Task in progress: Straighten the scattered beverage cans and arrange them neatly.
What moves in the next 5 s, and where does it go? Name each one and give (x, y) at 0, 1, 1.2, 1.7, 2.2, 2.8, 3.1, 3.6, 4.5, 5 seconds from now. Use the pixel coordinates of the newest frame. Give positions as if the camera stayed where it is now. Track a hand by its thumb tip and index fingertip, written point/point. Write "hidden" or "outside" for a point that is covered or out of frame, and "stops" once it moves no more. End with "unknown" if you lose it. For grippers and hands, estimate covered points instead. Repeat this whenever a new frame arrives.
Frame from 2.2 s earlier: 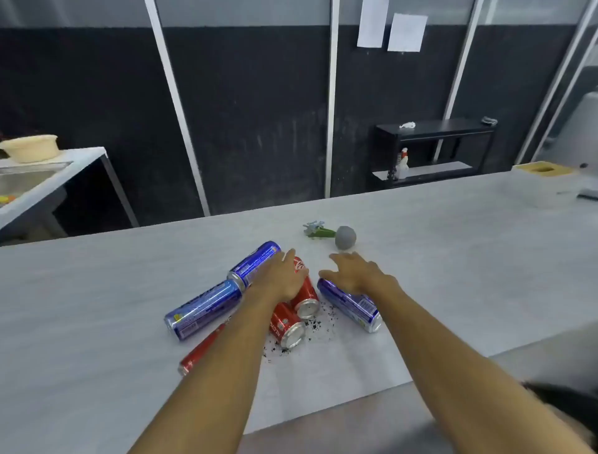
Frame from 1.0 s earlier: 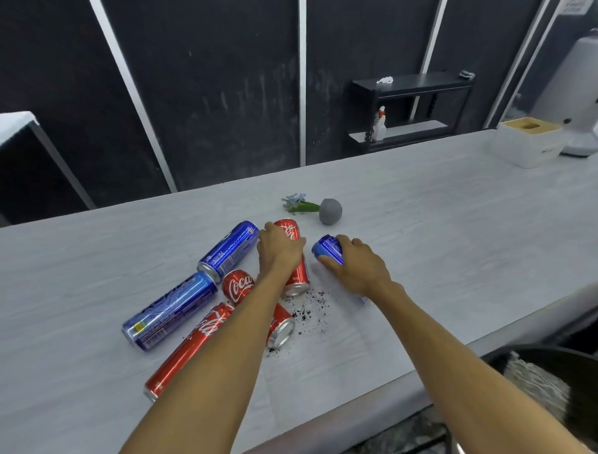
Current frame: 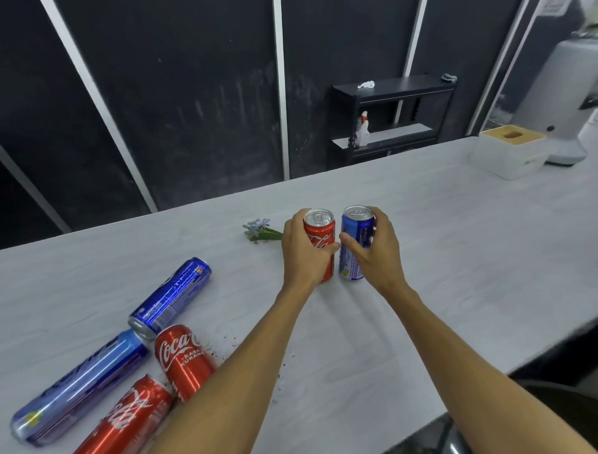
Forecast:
red Coca-Cola can: (320, 243) (338, 204) (338, 203) (337, 203) (338, 203) (336, 198) stops
blue soda can: (355, 242) (363, 202) (362, 200) (362, 201) (363, 200) (362, 192) stops
light blue soda can: (80, 387) (80, 387) (80, 387) (80, 387) (80, 387) (80, 387) (80, 387) (103, 362) (96, 362) (68, 325)
red Coca-Cola can: (190, 367) (190, 367) (190, 367) (190, 367) (190, 367) (190, 367) (190, 367) (198, 374) (202, 364) (201, 333)
left hand: (339, 242)/(307, 211) (353, 202)/(325, 180) (353, 203)/(326, 179) (353, 201)/(325, 179) (348, 202)/(318, 181) (276, 245)/(259, 220) (192, 282)/(171, 252) (129, 356)/(112, 331) (127, 356)/(102, 328) (72, 323)/(23, 296)
right hand: (343, 233)/(366, 208) (354, 196)/(372, 175) (354, 195)/(370, 173) (355, 195)/(372, 174) (357, 196)/(381, 173) (305, 240)/(321, 207) (230, 274)/(245, 237) (145, 348)/(176, 308) (152, 349)/(189, 316) (161, 313)/(199, 279)

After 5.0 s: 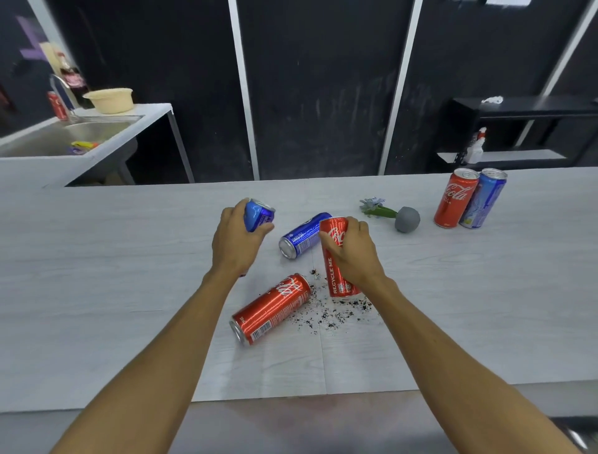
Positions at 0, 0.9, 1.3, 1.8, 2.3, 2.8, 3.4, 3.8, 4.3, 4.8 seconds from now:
light blue soda can: (251, 229) (419, 232) (454, 235) (464, 220) (464, 214) (464, 212) (468, 211) stops
red Coca-Cola can: (339, 256) (471, 244) (502, 237) (500, 218) (497, 213) stops
left hand: (269, 222)/(246, 198) (447, 219)/(423, 191) (482, 223)/(456, 199) (490, 212)/(462, 189) (490, 207)/(461, 186) (488, 205)/(460, 185) (489, 203)/(459, 185) (470, 210)/(452, 190) (399, 228)/(387, 203) (314, 275)/(295, 249)
right hand: (322, 231)/(344, 219) (467, 220)/(494, 209) (500, 218)/(526, 207) (496, 207)/(520, 193) (493, 202)/(517, 189) (494, 200)/(518, 187) (498, 203)/(525, 189) (501, 212)/(527, 196) (434, 232)/(455, 212) (330, 243)/(346, 218)

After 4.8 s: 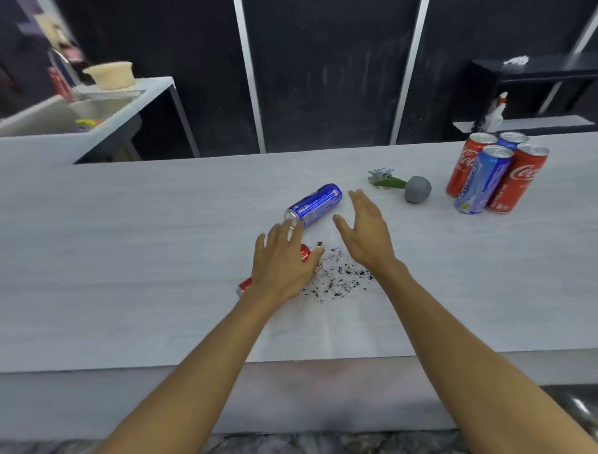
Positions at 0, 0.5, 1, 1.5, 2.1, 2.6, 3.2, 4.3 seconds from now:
red Coca-Cola can: (275, 270) (274, 265) (264, 220) (262, 210) (266, 202) (316, 196) (431, 202) (497, 195)
dark blue Pepsi can: (314, 205) (314, 205) (313, 206) (313, 209) (310, 200) (362, 191) (488, 203) (539, 195)
left hand: (320, 246)/(301, 220) (302, 257)/(282, 229) (282, 206)/(261, 188) (277, 193)/(257, 178) (282, 182)/(257, 164) (338, 174)/(309, 155) (464, 185)/(432, 159) (530, 186)/(495, 160)
right hand: (337, 213)/(354, 188) (315, 215)/(337, 194) (307, 194)/(341, 194) (305, 191)/(343, 197) (297, 188)/(328, 177) (348, 179)/(381, 159) (470, 191)/(514, 171) (525, 191)/(565, 167)

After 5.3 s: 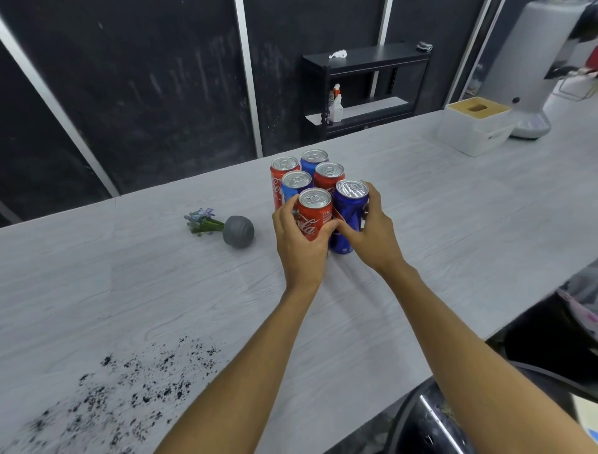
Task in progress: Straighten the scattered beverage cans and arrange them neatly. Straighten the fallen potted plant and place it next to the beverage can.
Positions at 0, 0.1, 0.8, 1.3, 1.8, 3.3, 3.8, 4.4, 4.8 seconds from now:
small flowering plant in gray pot: (226, 228) (226, 228) (226, 228) (226, 228) (226, 228) (257, 219) stops
left hand: (336, 217)/(295, 194) (335, 217)/(295, 194) (304, 266)/(279, 230) (213, 279)/(194, 251) (213, 262)/(197, 239) (219, 262)/(202, 240) (218, 261)/(201, 240) (218, 262)/(202, 241) (219, 272)/(213, 249)
right hand: (333, 218)/(359, 183) (334, 217)/(361, 182) (320, 268)/(349, 228) (227, 288)/(239, 248) (217, 237)/(222, 204) (242, 240)/(266, 215) (238, 236)/(264, 215) (243, 239)/(272, 214) (244, 276)/(262, 246)

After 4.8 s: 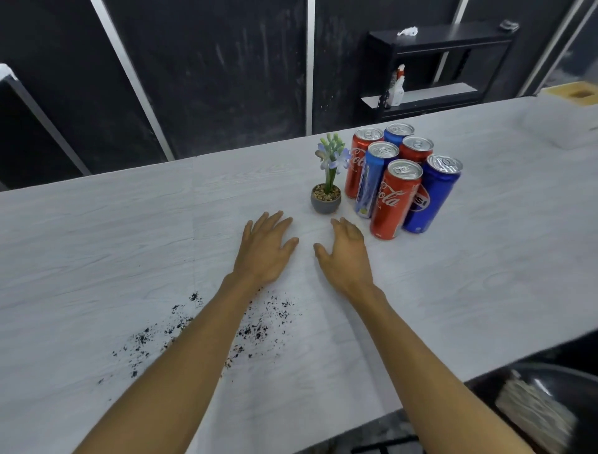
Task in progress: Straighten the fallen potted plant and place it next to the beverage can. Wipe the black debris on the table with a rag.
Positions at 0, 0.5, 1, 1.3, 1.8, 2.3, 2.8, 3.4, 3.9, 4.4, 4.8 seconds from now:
brown woven rag: hidden hidden outside outside outside outside (464, 406) (352, 312) (345, 298) (316, 289) (311, 295)
left hand: (295, 235)/(288, 213) (360, 314)/(361, 279) outside/(547, 451) outside outside outside (426, 350)/(462, 356) (321, 283)/(358, 277) (265, 244)/(273, 232) (245, 246)/(255, 229) (243, 247)/(254, 229)
right hand: (318, 242)/(336, 216) (368, 325)/(382, 293) outside outside outside outside (461, 401)/(471, 388) (342, 318)/(360, 288) (315, 290)/(318, 259) (287, 282)/(298, 249) (284, 288)/(293, 256)

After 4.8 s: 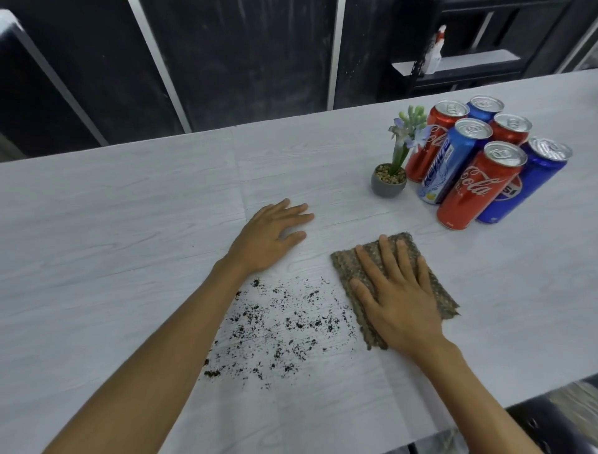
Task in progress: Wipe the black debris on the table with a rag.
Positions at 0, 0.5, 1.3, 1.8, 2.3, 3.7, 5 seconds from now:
brown woven rag: (392, 288) (369, 299) (365, 298) (384, 312) (379, 317) (348, 298) (360, 349)
left hand: (304, 230)/(313, 211) (304, 229)/(313, 211) (305, 230)/(313, 211) (305, 231)/(313, 212) (269, 234)/(277, 213) (249, 244)/(258, 221) (235, 255)/(245, 233)
right hand: (359, 279)/(362, 243) (342, 283)/(332, 258) (333, 293)/(332, 256) (353, 306)/(350, 266) (346, 301)/(341, 268) (313, 289)/(315, 253) (335, 328)/(317, 300)

